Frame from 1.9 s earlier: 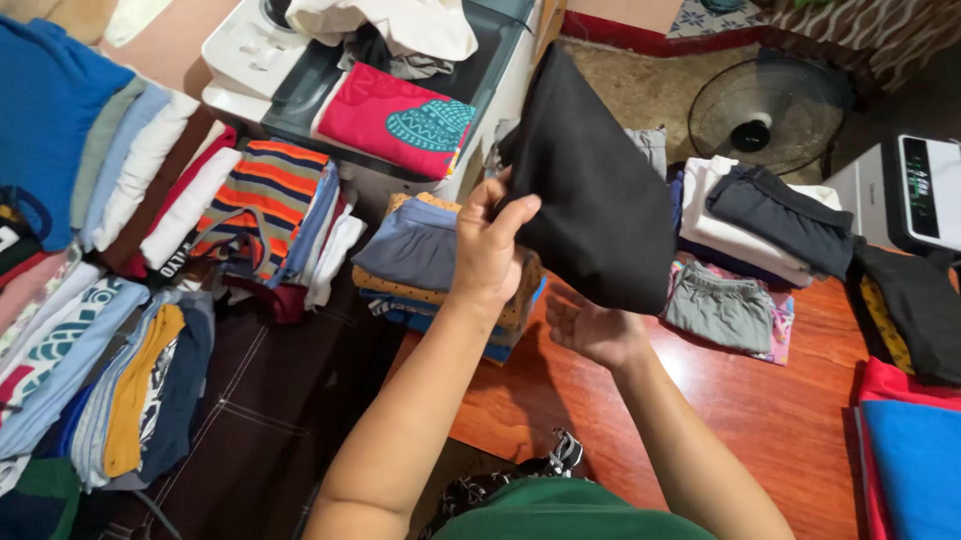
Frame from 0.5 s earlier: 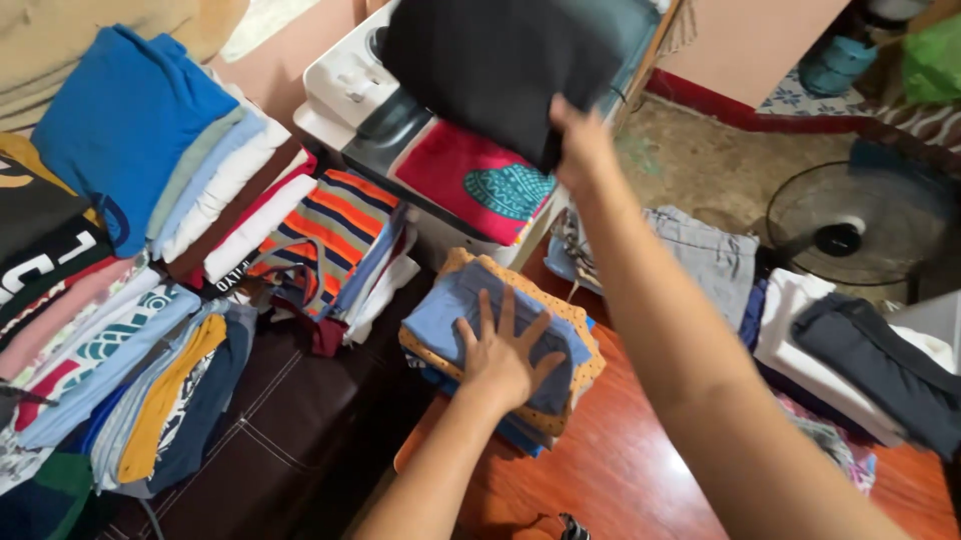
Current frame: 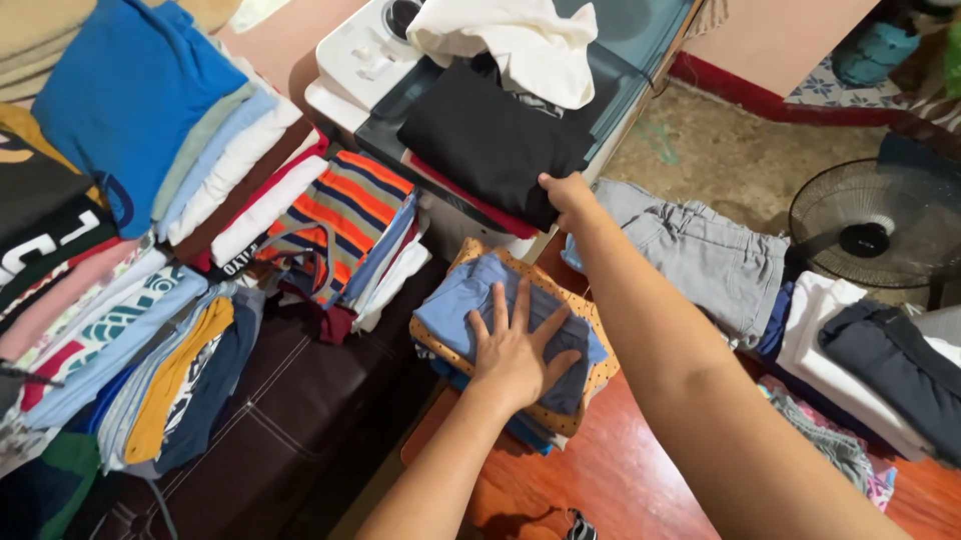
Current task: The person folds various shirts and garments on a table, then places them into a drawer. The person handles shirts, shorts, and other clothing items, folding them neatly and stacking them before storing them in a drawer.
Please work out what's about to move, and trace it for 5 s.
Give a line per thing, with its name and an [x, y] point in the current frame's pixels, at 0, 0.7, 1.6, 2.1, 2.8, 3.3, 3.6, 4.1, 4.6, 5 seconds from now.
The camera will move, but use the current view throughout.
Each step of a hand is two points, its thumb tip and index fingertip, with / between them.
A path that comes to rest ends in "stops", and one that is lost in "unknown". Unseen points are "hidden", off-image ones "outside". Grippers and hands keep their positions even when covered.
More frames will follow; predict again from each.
black folded garment: [493, 144] [559, 162] stops
light blue shorts: [495, 322] [531, 313] [910, 431] outside [880, 329] [928, 360] stops
orange polka-dot shorts: [593, 353] [593, 353] [593, 353] [593, 353] [593, 353] [593, 353] [593, 353] [560, 318] [586, 351] [652, 385]
left hand: [576, 355]/[565, 305] [448, 282]/[430, 268] [792, 371]/[803, 367] [872, 334]/[883, 316] [810, 328]/[777, 315] [775, 365]/[767, 316] [624, 324]/[617, 290] [561, 367]/[577, 367] [572, 314]/[597, 300] [556, 311]/[596, 306]
right hand: [539, 172]/[551, 167] [543, 373]/[550, 330] [903, 461]/[798, 403] outside [907, 366]/[941, 369] [867, 372]/[917, 359] [657, 370]/[687, 342] [603, 315]/[599, 300] [662, 394]/[695, 358] [711, 393]/[735, 341]

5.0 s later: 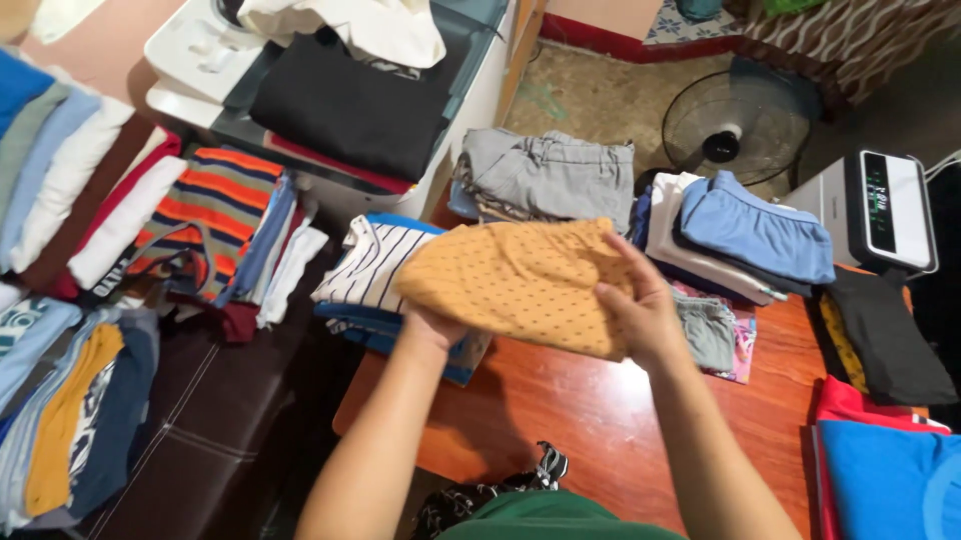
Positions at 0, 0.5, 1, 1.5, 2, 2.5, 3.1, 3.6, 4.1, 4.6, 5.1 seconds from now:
orange polka-dot shorts: [521, 285] [578, 91] [572, 157] [612, 173] stops
white pinstriped top: [365, 267] [365, 267] [365, 267] [365, 267] [501, 266] [728, 318] [751, 320] stops
olive and blue striped shirt: hidden hidden hidden hidden [425, 278] [425, 278] [425, 278] [425, 278] [463, 270] [510, 276] [383, 108]
left hand: [440, 250]/[480, 238] [508, 107]/[504, 76] [501, 215]/[483, 167] [482, 283]/[473, 262] [583, 306]/[582, 291] [649, 326]/[645, 308] [675, 351]/[672, 340] [601, 318]/[600, 289] [498, 305]/[505, 271] [560, 350]/[545, 299] [522, 342]/[487, 304]
right hand: [597, 288]/[608, 236] [669, 113]/[677, 85] [639, 197]/[650, 173] [541, 275]/[541, 264] [589, 256]/[558, 262] [749, 296]/[732, 289] [794, 306]/[820, 309] [676, 293]/[692, 266] [624, 298]/[624, 287] [555, 271]/[551, 269] [449, 102]/[444, 100]

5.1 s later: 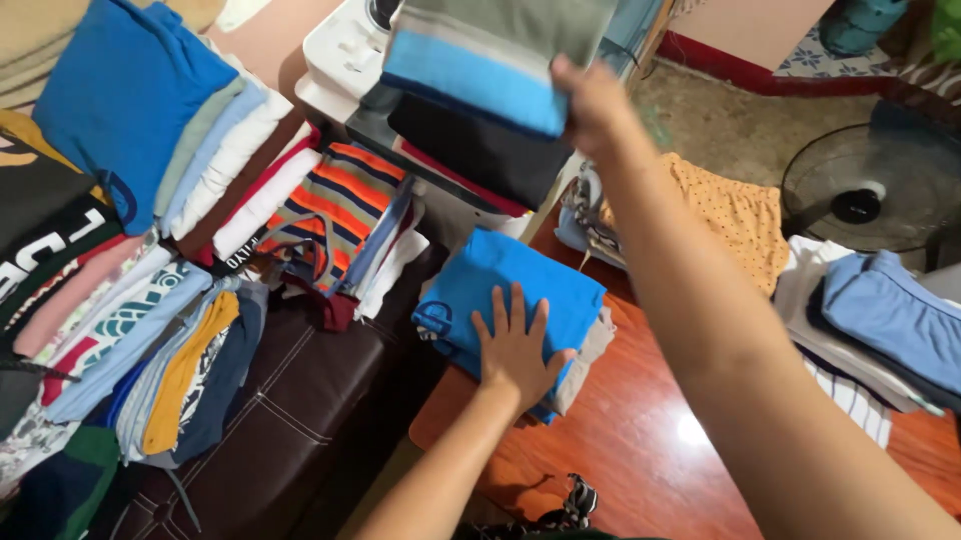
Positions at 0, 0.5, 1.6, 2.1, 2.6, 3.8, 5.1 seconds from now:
olive and blue striped shirt: [488, 52] [479, 108] stops
bright blue T-shirt: [510, 300] [510, 300] [744, 532] outside outside outside outside
beige folded shorts: [586, 360] [586, 360] [586, 360] [586, 360] [586, 360] [586, 360] [581, 319]
left hand: [570, 352]/[540, 300] [512, 374]/[546, 318] [576, 429]/[639, 421] outside outside [623, 477]/[664, 405] [652, 402]/[671, 359]
right hand: [557, 64]/[551, 61] [573, 144]/[583, 134] outside/[753, 487] outside outside [754, 454]/[788, 436] [659, 318]/[639, 311]

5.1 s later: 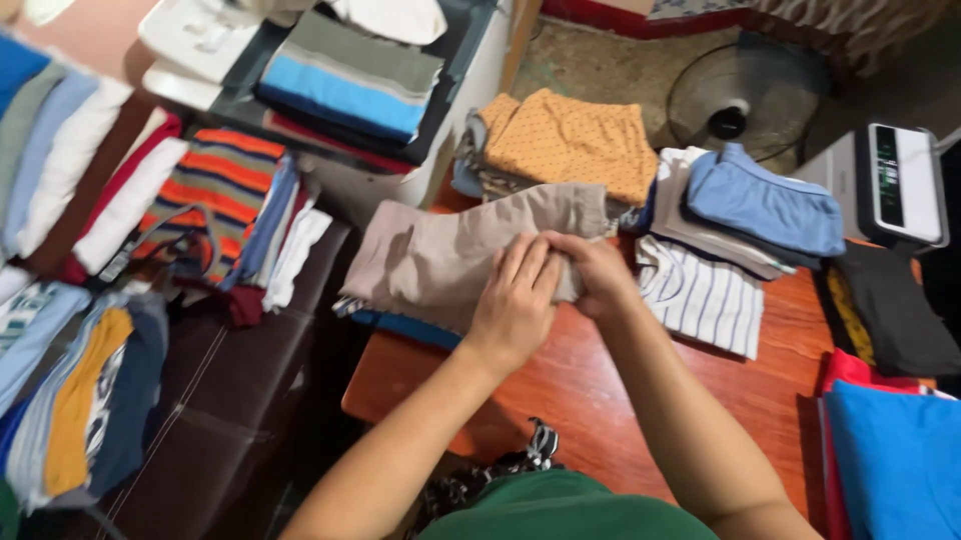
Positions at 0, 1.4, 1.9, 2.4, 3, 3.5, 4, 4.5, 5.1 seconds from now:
beige folded shorts: [488, 245] [765, 208] [765, 208] [765, 208] [765, 208] [765, 208] [765, 208] [765, 208] hidden
mauve folded garment: [375, 262] [375, 262] [438, 261] [454, 259] [818, 218] [787, 205] [826, 224] stops
blue and red striped tank tops: hidden hidden [617, 356] [617, 356] [617, 356] [617, 356] [617, 356] [512, 337] [444, 301]
left hand: [557, 292]/[559, 253] [502, 344]/[508, 279] [462, 293]/[455, 277] [479, 266]/[472, 273] [619, 331]/[619, 297] [561, 341]/[564, 310] [482, 377]/[495, 312] [482, 295]/[492, 275] [460, 326]/[477, 307]
right hand: [553, 231]/[540, 231] [771, 194]/[799, 175] [547, 330]/[539, 327] [541, 293]/[515, 313] [843, 190]/[835, 169] [834, 218]/[834, 219] [794, 239]/[814, 223] [559, 344]/[557, 331] [546, 341]/[543, 332]

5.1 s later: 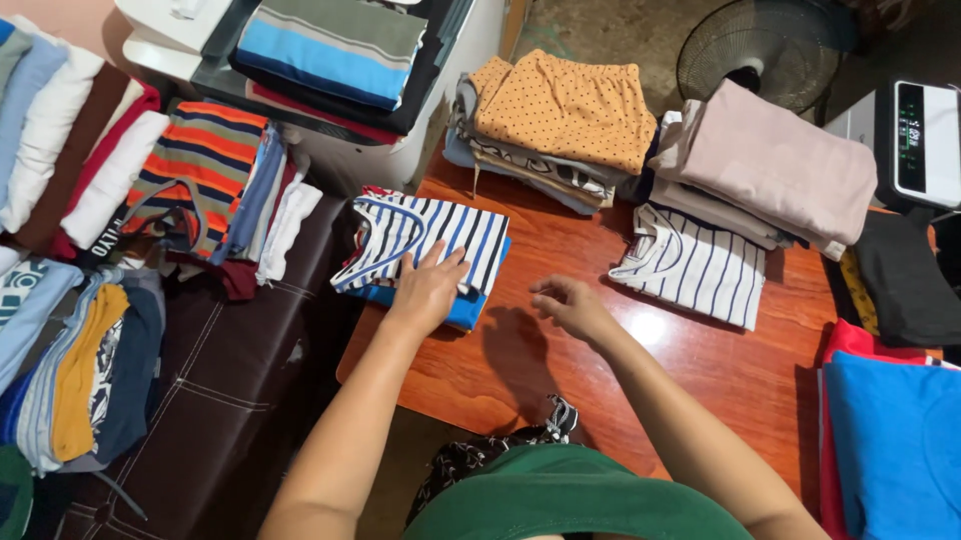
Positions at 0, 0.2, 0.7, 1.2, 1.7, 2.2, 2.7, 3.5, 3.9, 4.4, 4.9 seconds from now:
blue and red striped tank tops: [425, 245] [465, 246] [713, 210] [694, 267] [710, 289] stops
bright blue T-shirt: [466, 309] [466, 309] [466, 309] [466, 309] [466, 309] [523, 225] [775, 325] outside [897, 419] stops
yellow folded shirt: hidden hidden hidden hidden hidden [462, 258] [462, 258] [462, 258] [462, 258] [481, 310] [572, 292]
left hand: [450, 283]/[467, 265] [470, 270]/[496, 250] [591, 325]/[597, 268] [545, 338]/[552, 287] [450, 331]/[476, 272] [470, 222]/[475, 201] [634, 303]/[643, 285] [718, 323]/[719, 315] [560, 335]/[565, 272] [508, 355]/[541, 326] [529, 311]/[547, 282]
right hand: [535, 297]/[533, 289] [559, 256]/[526, 273] [701, 216]/[688, 205] [739, 266]/[772, 259] [677, 264]/[716, 238] [580, 310]/[564, 297] [812, 332]/[796, 310] outside outside [615, 347]/[590, 349] [668, 335]/[598, 318]

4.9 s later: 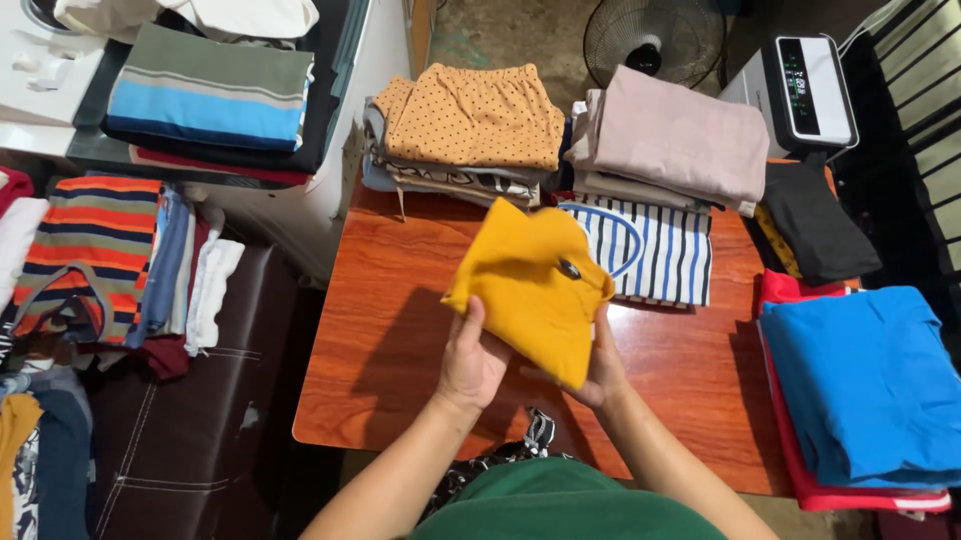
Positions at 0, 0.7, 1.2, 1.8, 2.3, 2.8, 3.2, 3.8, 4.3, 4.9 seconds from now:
orange polka-dot shorts: [470, 117] [470, 117] [470, 117] [348, 215] [320, 288] [380, 332] outside hidden hidden hidden
yellow folded shirt: [530, 288] [509, 132] [497, 147] [467, 259] [477, 273] [481, 278] [474, 349] outside outside outside
stack of folded clothes with gray shorts: [455, 181] [455, 181] [485, 220] [465, 333] [475, 344] [482, 356] [494, 432] outside outside outside
left hand: [473, 303]/[490, 278] [459, 128]/[449, 91] [416, 144]/[390, 146] [389, 310]/[391, 306] [375, 299]/[386, 307] [405, 340]/[418, 340] [401, 468]/[414, 435] outside outside outside
right hand: [608, 309]/[547, 304] [548, 126]/[544, 117] [529, 146]/[571, 145] [497, 246]/[490, 245] [510, 272]/[503, 260] [521, 270]/[505, 280] [522, 341]/[502, 355] outside outside outside

